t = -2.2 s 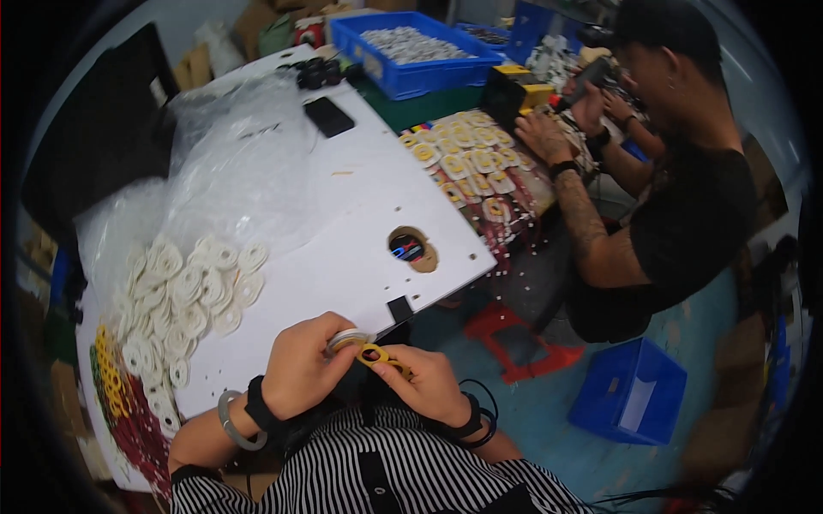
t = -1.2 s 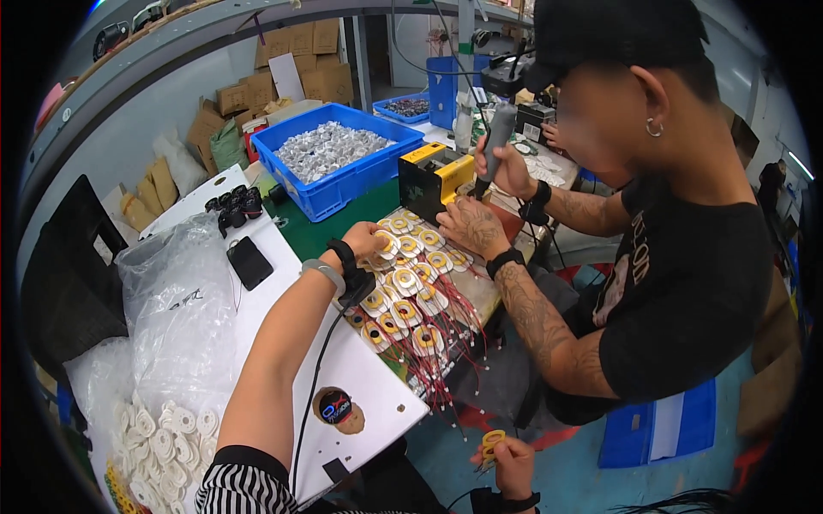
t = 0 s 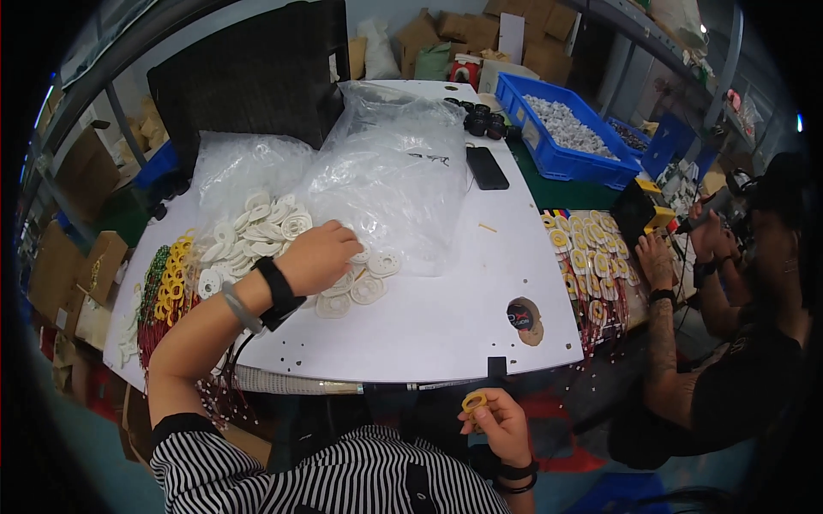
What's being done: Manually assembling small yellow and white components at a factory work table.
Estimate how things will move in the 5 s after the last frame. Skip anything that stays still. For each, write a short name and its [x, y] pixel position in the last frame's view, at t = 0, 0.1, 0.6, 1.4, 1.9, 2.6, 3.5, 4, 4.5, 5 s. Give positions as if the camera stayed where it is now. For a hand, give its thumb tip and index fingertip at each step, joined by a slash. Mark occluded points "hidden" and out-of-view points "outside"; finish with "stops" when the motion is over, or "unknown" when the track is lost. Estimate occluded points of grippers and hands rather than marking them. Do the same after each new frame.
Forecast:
bunch of yellow rings: [473, 403] [469, 403] [460, 403] [443, 401] [457, 394] [451, 391] [406, 398] [421, 386] stops
clear plastic lens: hidden hidden hidden hidden [423, 353] [415, 370] [420, 373] [421, 377] [424, 383] [423, 385]
left hand: [346, 266]/[355, 251] [360, 259]/[372, 243] [376, 246]/[382, 242] [376, 248]/[381, 244] [417, 359]/[430, 351] [415, 371]/[427, 343] [414, 365]/[418, 358] [406, 368]/[413, 366] [407, 371]/[425, 366] [412, 381]/[423, 372]
right hand: [479, 408]/[471, 399] [473, 409]/[465, 400] [462, 411]/[455, 402] [445, 410]/[439, 402] [459, 402]/[449, 391] [451, 398]/[453, 383] [411, 407]/[407, 391] [424, 396]/[437, 377] [428, 395]/[435, 375] [433, 391]/[435, 379]

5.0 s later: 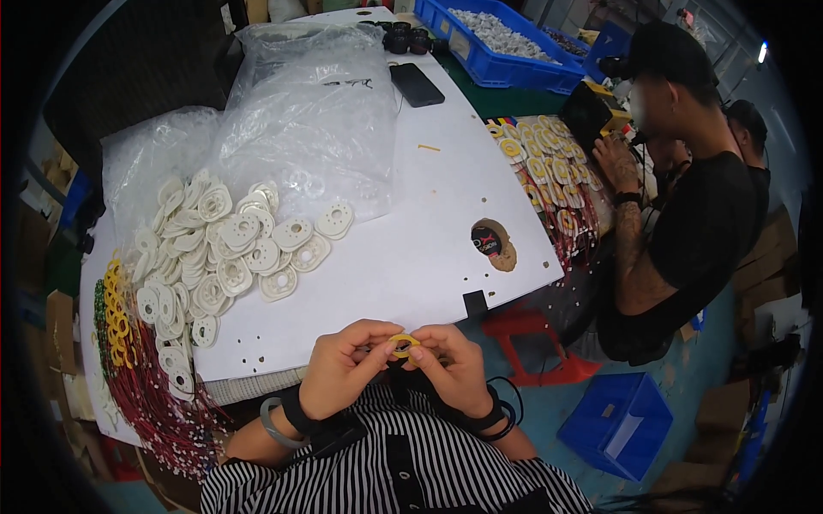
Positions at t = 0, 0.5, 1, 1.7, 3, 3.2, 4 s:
bunch of yellow rings: [404, 344] [404, 349] [404, 352] [402, 355] [392, 372] [398, 365] [450, 345]
white plastic plate: hidden hidden [237, 231] [251, 224] [383, 370] [387, 358] [458, 337]
left hand: [390, 347]/[398, 331] [391, 353]/[396, 339] [349, 334]/[344, 291] [255, 258]/[265, 236] [390, 355]/[402, 346] [397, 368]/[405, 346] [446, 348]/[446, 329]
right hand: [415, 350]/[413, 335] [414, 352]/[412, 339] [418, 351]/[414, 341] [417, 353]/[412, 344] [405, 368]/[401, 355] [406, 364]/[415, 348] [452, 352]/[448, 339]

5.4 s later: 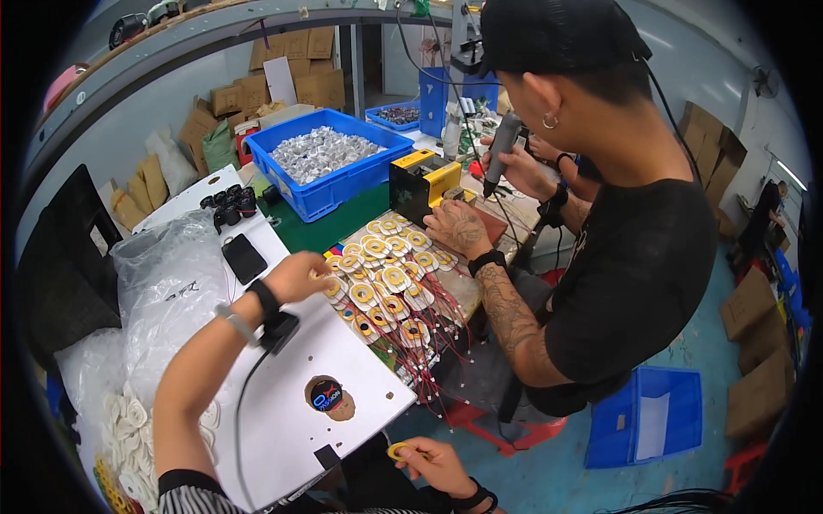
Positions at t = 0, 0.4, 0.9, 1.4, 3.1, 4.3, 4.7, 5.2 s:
bunch of yellow rings: [399, 451] [352, 484] [332, 504] [322, 506] outside [307, 512] [305, 511] [297, 511]
left hand: [332, 286]/[325, 275] [203, 432]/[196, 411] [207, 437]/[199, 417] [197, 410]/[192, 393] [288, 513]/[293, 499] [287, 510]/[303, 507] outside/[300, 501] [287, 512]/[290, 500]
right hand: [404, 450]/[394, 448] [353, 492]/[348, 486] [328, 510]/[325, 500] [318, 511]/[316, 503] outside [311, 512]/[305, 500] [310, 510]/[305, 499] [305, 511]/[299, 499]

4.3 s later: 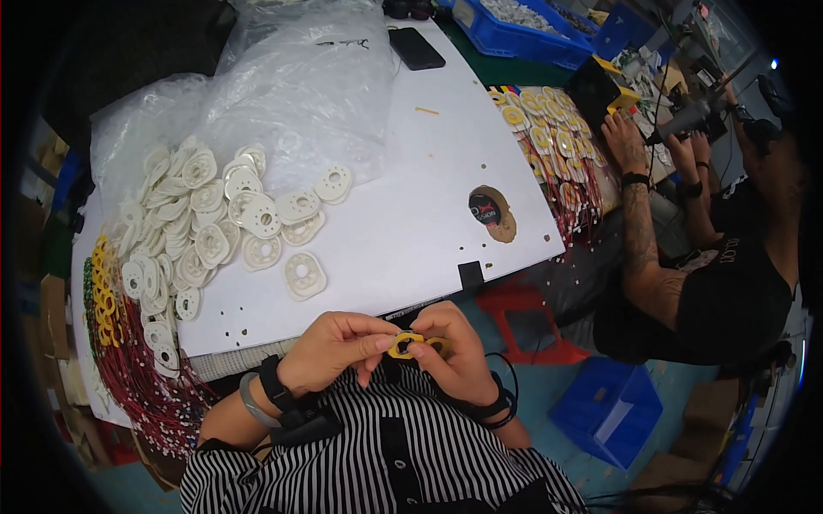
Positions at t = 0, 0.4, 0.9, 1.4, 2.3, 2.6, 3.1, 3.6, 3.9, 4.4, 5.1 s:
bunch of yellow rings: [409, 344] [402, 342] [398, 341] [393, 345] [384, 338] [381, 338] [374, 341] [372, 352] [376, 360] [376, 365] [377, 353]
clear plastic lens: [403, 344] [398, 344] [395, 341] [391, 345] [383, 338] [380, 338] [372, 343] [374, 350] [377, 356] [377, 361] [375, 354]
left hand: [388, 337]/[402, 337] [388, 344]/[398, 328] [387, 340]/[393, 324] [383, 344]/[390, 332] [373, 342]/[384, 323] [369, 346]/[381, 319] [361, 346]/[372, 324] [358, 359]/[372, 336] [352, 359]/[374, 347] [355, 360]/[376, 350] [360, 356]/[372, 339]
right hand: [413, 345]/[416, 327] [409, 342]/[407, 326] [408, 342]/[403, 325] [403, 342]/[402, 332] [397, 336]/[394, 325] [394, 332]/[391, 321] [388, 342]/[384, 330] [381, 359]/[389, 350] [382, 369]/[397, 363] [384, 375]/[398, 365] [381, 359]/[385, 339]

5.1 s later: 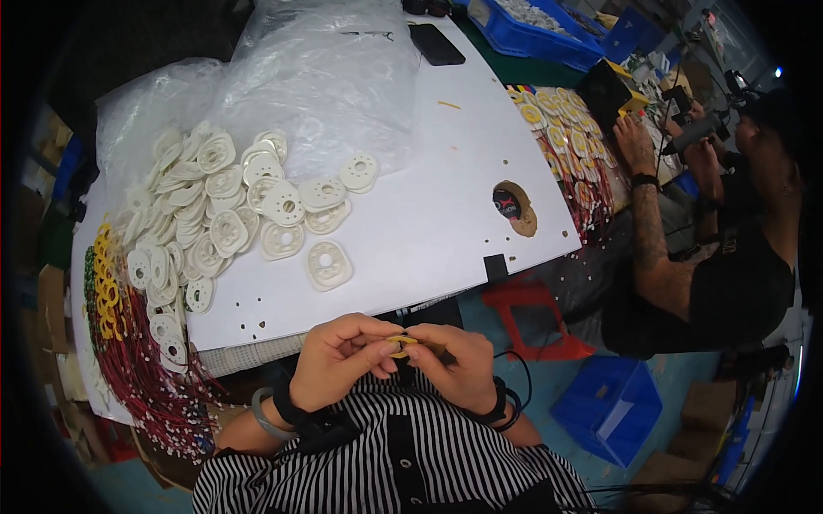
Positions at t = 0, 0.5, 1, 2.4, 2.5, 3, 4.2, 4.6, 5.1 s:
bunch of yellow rings: [403, 344] [400, 339] [413, 336] [414, 320] [414, 321] [464, 312] [563, 282] [521, 280] [456, 302]
white plastic plate: [329, 265] [329, 265] [327, 263] [412, 309] [412, 309] [461, 295] [565, 107] hidden hidden
left hand: [386, 348]/[397, 331] [388, 342]/[396, 321] [339, 286]/[323, 238] [410, 325]/[410, 297] [410, 323]/[410, 296] [466, 307]/[461, 288] [565, 116]/[559, 99] [381, 176]/[374, 159] [314, 177]/[314, 163]
right hand: [406, 351]/[412, 330] [412, 339]/[409, 325] [428, 333]/[424, 322] [430, 318]/[438, 304] [431, 319]/[438, 306] [468, 317]/[472, 313] [569, 283]/[568, 284] [529, 284]/[523, 278] [463, 305]/[456, 300]

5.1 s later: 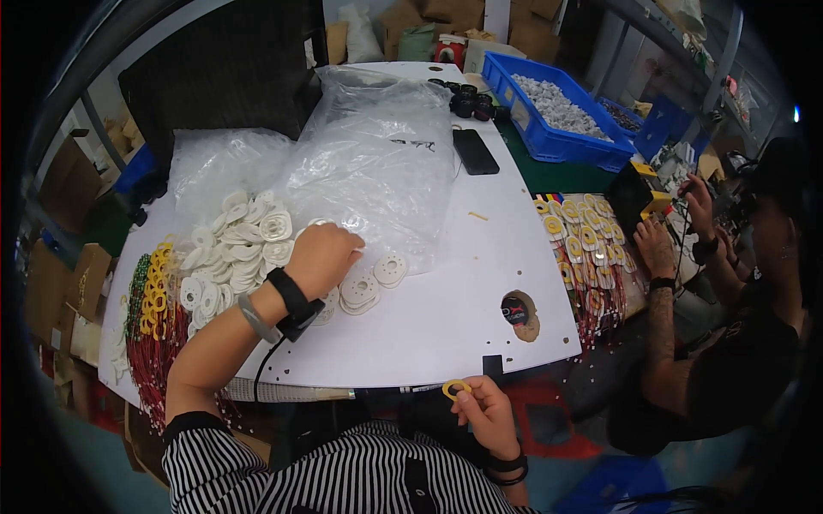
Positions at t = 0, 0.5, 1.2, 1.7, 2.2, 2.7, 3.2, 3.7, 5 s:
bunch of yellow rings: [457, 389] [441, 395] [430, 393] [435, 395] [414, 401] [420, 400] [418, 398] [412, 400] [408, 403]
clear plastic lens: hidden hidden [410, 362] [421, 383] [405, 388] [414, 385] [420, 391] [412, 398] [408, 395]
left hand: [355, 265]/[357, 252] [354, 250]/[356, 239] [402, 356]/[404, 350] [402, 394]/[420, 387] [389, 378]/[406, 371] [397, 383]/[412, 374] [400, 389]/[418, 381] [400, 401]/[415, 387] [396, 397]/[407, 386]
right hand: [461, 393]/[457, 388] [445, 399]/[440, 392] [437, 397]/[428, 387] [445, 395]/[435, 388] [423, 403]/[417, 393] [432, 401]/[428, 389] [430, 402]/[434, 392] [419, 401]/[429, 385] [415, 406]/[415, 392]

